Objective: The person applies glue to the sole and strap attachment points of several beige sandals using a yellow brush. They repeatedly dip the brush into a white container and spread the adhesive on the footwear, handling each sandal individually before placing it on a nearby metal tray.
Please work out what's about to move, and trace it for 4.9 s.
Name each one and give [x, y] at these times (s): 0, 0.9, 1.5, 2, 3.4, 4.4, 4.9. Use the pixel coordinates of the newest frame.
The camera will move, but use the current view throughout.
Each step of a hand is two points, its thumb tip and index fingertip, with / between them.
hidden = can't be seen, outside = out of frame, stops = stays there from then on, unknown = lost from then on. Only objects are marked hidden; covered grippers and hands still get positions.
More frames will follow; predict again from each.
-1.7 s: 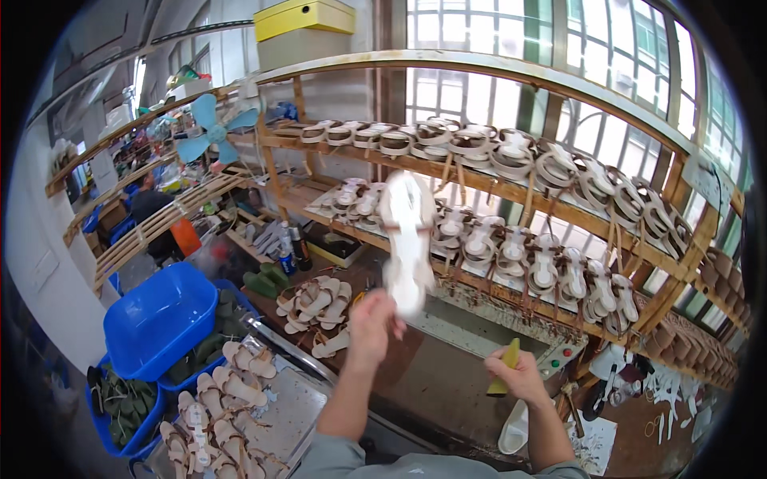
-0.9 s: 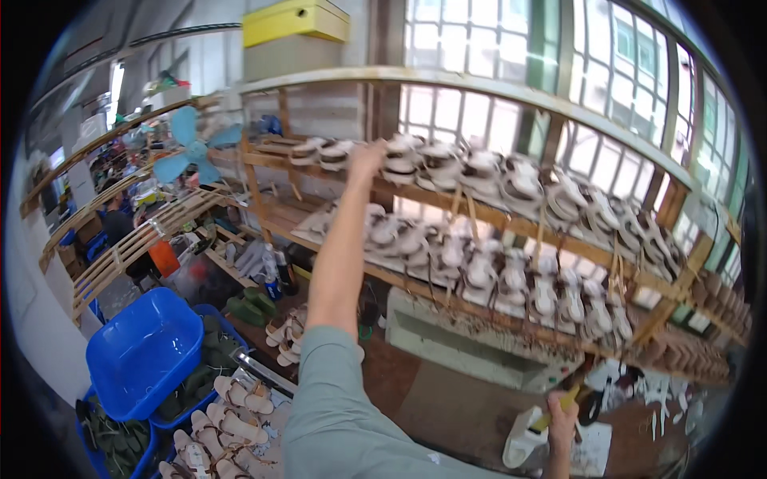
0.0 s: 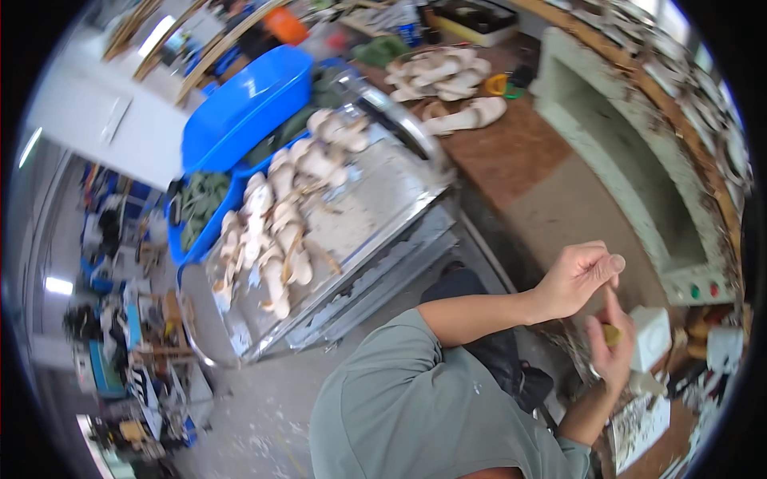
yellow glue brush: [611, 335] [602, 327] [463, 350] [573, 357] [613, 384] [555, 438] [547, 437]
beige sandal with brown strap: [274, 279] [258, 311] [373, 447] [525, 433] [626, 368] [569, 414] [556, 425]
left hand: [614, 268]/[610, 279] [275, 307]/[274, 296] [431, 334]/[447, 336] [517, 371]/[529, 391] [570, 331]/[579, 342] [553, 376]/[566, 390] [545, 373]/[564, 389]
right hand: [592, 323]/[604, 291] [616, 333]/[608, 314] [462, 353]/[464, 340] [562, 359]/[583, 347] [611, 380]/[611, 378] [550, 439]/[560, 432] [539, 437]/[553, 434]

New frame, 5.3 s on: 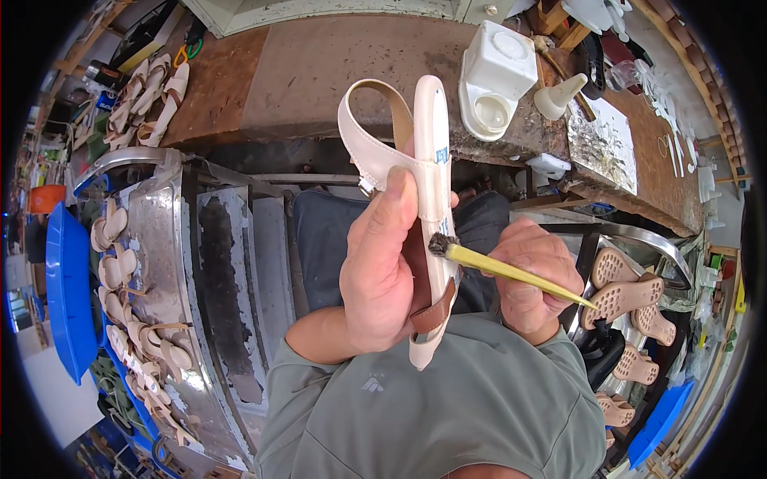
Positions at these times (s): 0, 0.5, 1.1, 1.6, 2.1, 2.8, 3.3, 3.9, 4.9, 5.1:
yellow glue brush: [509, 271] [518, 305] [540, 301] [537, 307] [550, 200] [467, 212] [513, 183] [503, 331] [527, 127] [513, 127]
beige sandal with brown strap: [429, 224] [435, 231] [439, 237] [436, 238] [437, 255] [326, 140] [328, 195] [303, 240] [335, 102] [349, 107]
left hand: [379, 180]/[442, 171] [382, 182]/[440, 165] [398, 199]/[451, 176] [389, 203]/[444, 179] [381, 217]/[458, 201] [235, 143]/[281, 68] [411, 255]/[425, 231] [419, 269]/[428, 242] [360, 123]/[360, 99] [360, 115]/[363, 104]
right hand: [499, 285]/[511, 261] [503, 311]/[516, 295] [538, 308]/[536, 290] [529, 312]/[536, 298] [539, 208]/[547, 187] [453, 201]/[443, 219] [495, 166]/[483, 186] [492, 346]/[499, 325] [519, 124]/[517, 119] [505, 124]/[504, 120]

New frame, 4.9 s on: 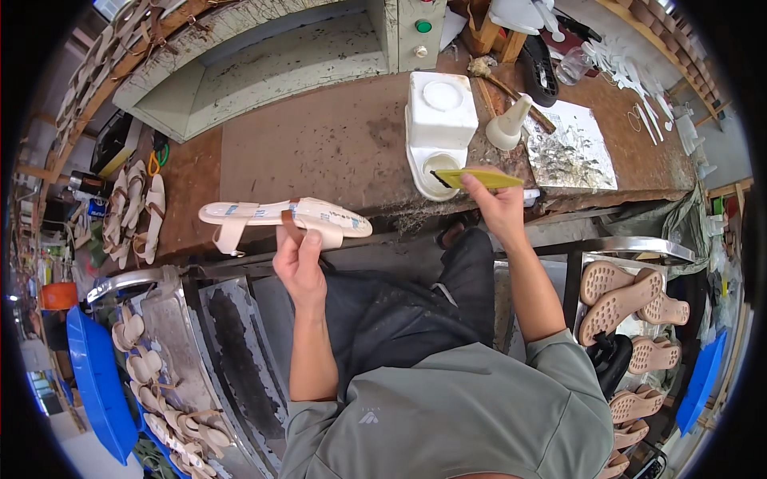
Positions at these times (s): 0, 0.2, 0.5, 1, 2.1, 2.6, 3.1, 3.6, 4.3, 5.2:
yellow glue brush: [477, 178] [465, 181] [469, 181] [477, 191] [453, 388] [483, 408] [474, 398] [459, 380] [456, 374] [460, 408]
beige sandal with brown strap: [285, 220] [305, 209] [306, 209] [328, 244] [334, 341] [343, 345] [335, 346] [340, 345] [332, 341] [282, 346]
left hand: [312, 235]/[307, 208] [316, 216]/[318, 199] [305, 217]/[309, 197] [337, 288]/[348, 287] [349, 388]/[377, 356] [360, 395]/[377, 390] [375, 414]/[376, 408] [378, 414]/[380, 411] [365, 408]/[370, 398] [312, 399]/[301, 332]
right hand: [467, 179]/[466, 173] [455, 181]/[454, 176] [459, 181]/[456, 177] [474, 187]/[470, 185] [442, 398]/[444, 379] [474, 420]/[475, 400] [466, 412]/[465, 390] [460, 394]/[458, 371] [452, 391]/[450, 367] [450, 419]/[450, 405]

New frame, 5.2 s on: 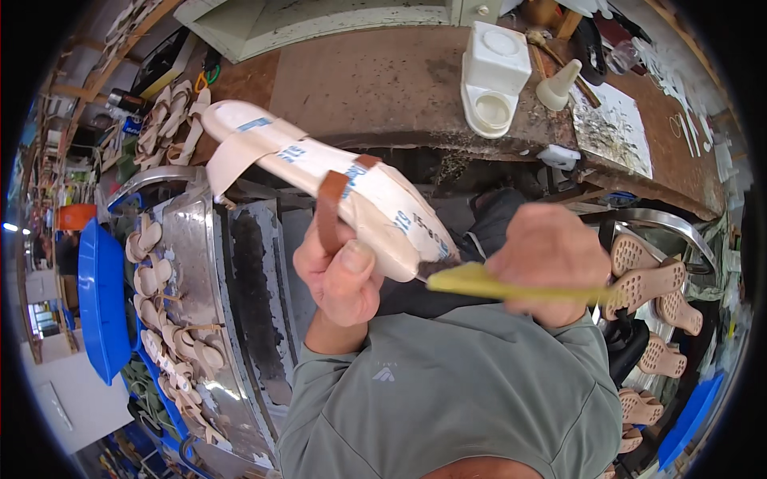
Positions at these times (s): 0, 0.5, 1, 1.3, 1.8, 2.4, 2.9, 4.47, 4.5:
yellow glue brush: [515, 287] [512, 254] [475, 252] [503, 145] [493, 177] [447, 313] [495, 328] [425, 327] [432, 349]
beige sandal with brown strap: [332, 186] [345, 181] [357, 194] [372, 221] [376, 196] [382, 216] [388, 218] [355, 226] [355, 227]
left hand: [350, 253]/[355, 180] [330, 226]/[356, 154] [308, 234]/[345, 207] [301, 242]/[325, 232] [376, 252]/[355, 220] [416, 255]/[409, 228] [401, 258]/[402, 225] [395, 259]/[375, 222] [395, 261]/[373, 223]
right hand: [500, 307]/[507, 279] [506, 271]/[495, 247] [450, 279]/[437, 258] [495, 107]/[468, 115] [486, 129]/[469, 148] [446, 320]/[439, 309] [488, 338]/[487, 312] [432, 357]/[422, 350] [427, 359]/[415, 352]

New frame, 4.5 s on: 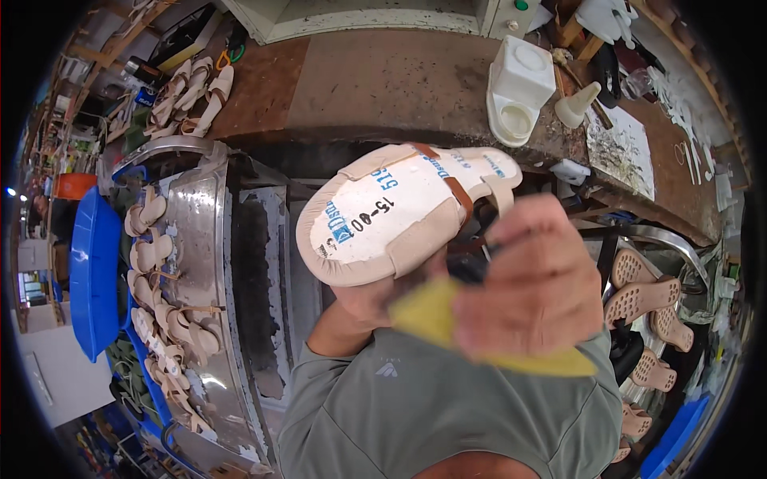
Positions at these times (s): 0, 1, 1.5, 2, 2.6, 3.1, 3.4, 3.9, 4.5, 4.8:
yellow glue brush: [485, 326] [565, 168] [499, 190] [505, 192] [539, 134] [545, 134] [555, 138] [538, 173] [552, 233] [559, 244]
beige sandal with brown strap: [405, 206] [328, 186] [354, 123] [378, 108] [410, 135] [430, 131] [453, 128] [457, 146] [459, 162] [458, 159]
left hand: [438, 244]/[428, 202] [286, 228]/[271, 200] [276, 174]/[245, 141] [437, 181]/[436, 147] [409, 162]/[426, 162] [431, 161]/[444, 170] [458, 166]/[475, 186] [476, 212]/[489, 230] [478, 248]/[477, 262] [477, 249]/[474, 263]
right hand: [478, 337]/[471, 328] [560, 144]/[547, 158] [479, 172]/[471, 194] [489, 162]/[482, 183] [533, 134]/[532, 129] [539, 133]/[536, 134] [558, 138]/[553, 128] [531, 184]/[540, 165] [544, 243]/[551, 225] [555, 255]/[560, 235]

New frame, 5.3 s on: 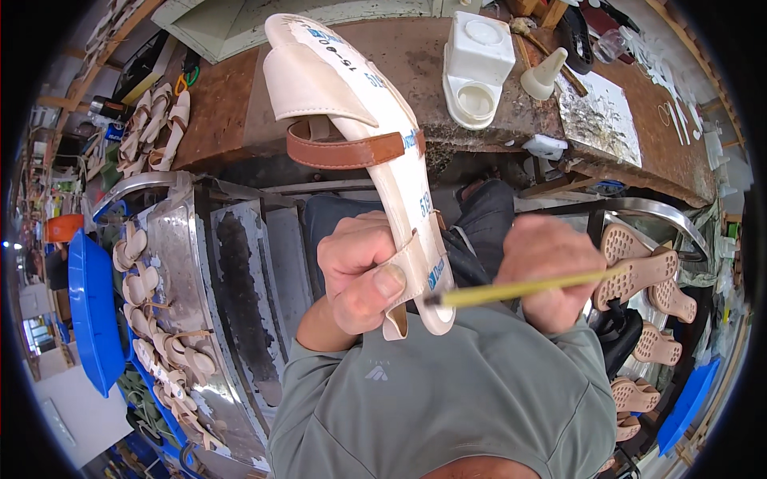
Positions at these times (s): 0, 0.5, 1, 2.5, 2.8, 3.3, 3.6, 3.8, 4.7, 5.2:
yellow glue brush: [525, 287] [509, 293] [487, 216] [388, 139] [282, 33] outside outside outside [357, 40] [347, 95]
beige sandal with brown strap: [372, 170] [343, 186] [332, 197] [274, 52] outside hidden hidden hidden hidden hidden
beige sandal with brown strap: [191, 356] [191, 356] [191, 356] [191, 356] [191, 356] [191, 356] [191, 356] [191, 356] [191, 356] [186, 336]
left hand: [394, 277]/[399, 284] [388, 307]/[390, 302] [380, 323]/[380, 321] [248, 127]/[231, 115] [221, 71]/[232, 58] unknown
right hand: [519, 299]/[514, 279] [503, 303]/[500, 283] [475, 219]/[474, 192] [357, 124]/[366, 144] [250, 38]/[265, 51] outside outside outside [372, 35]/[353, 39] [362, 102]/[341, 102]

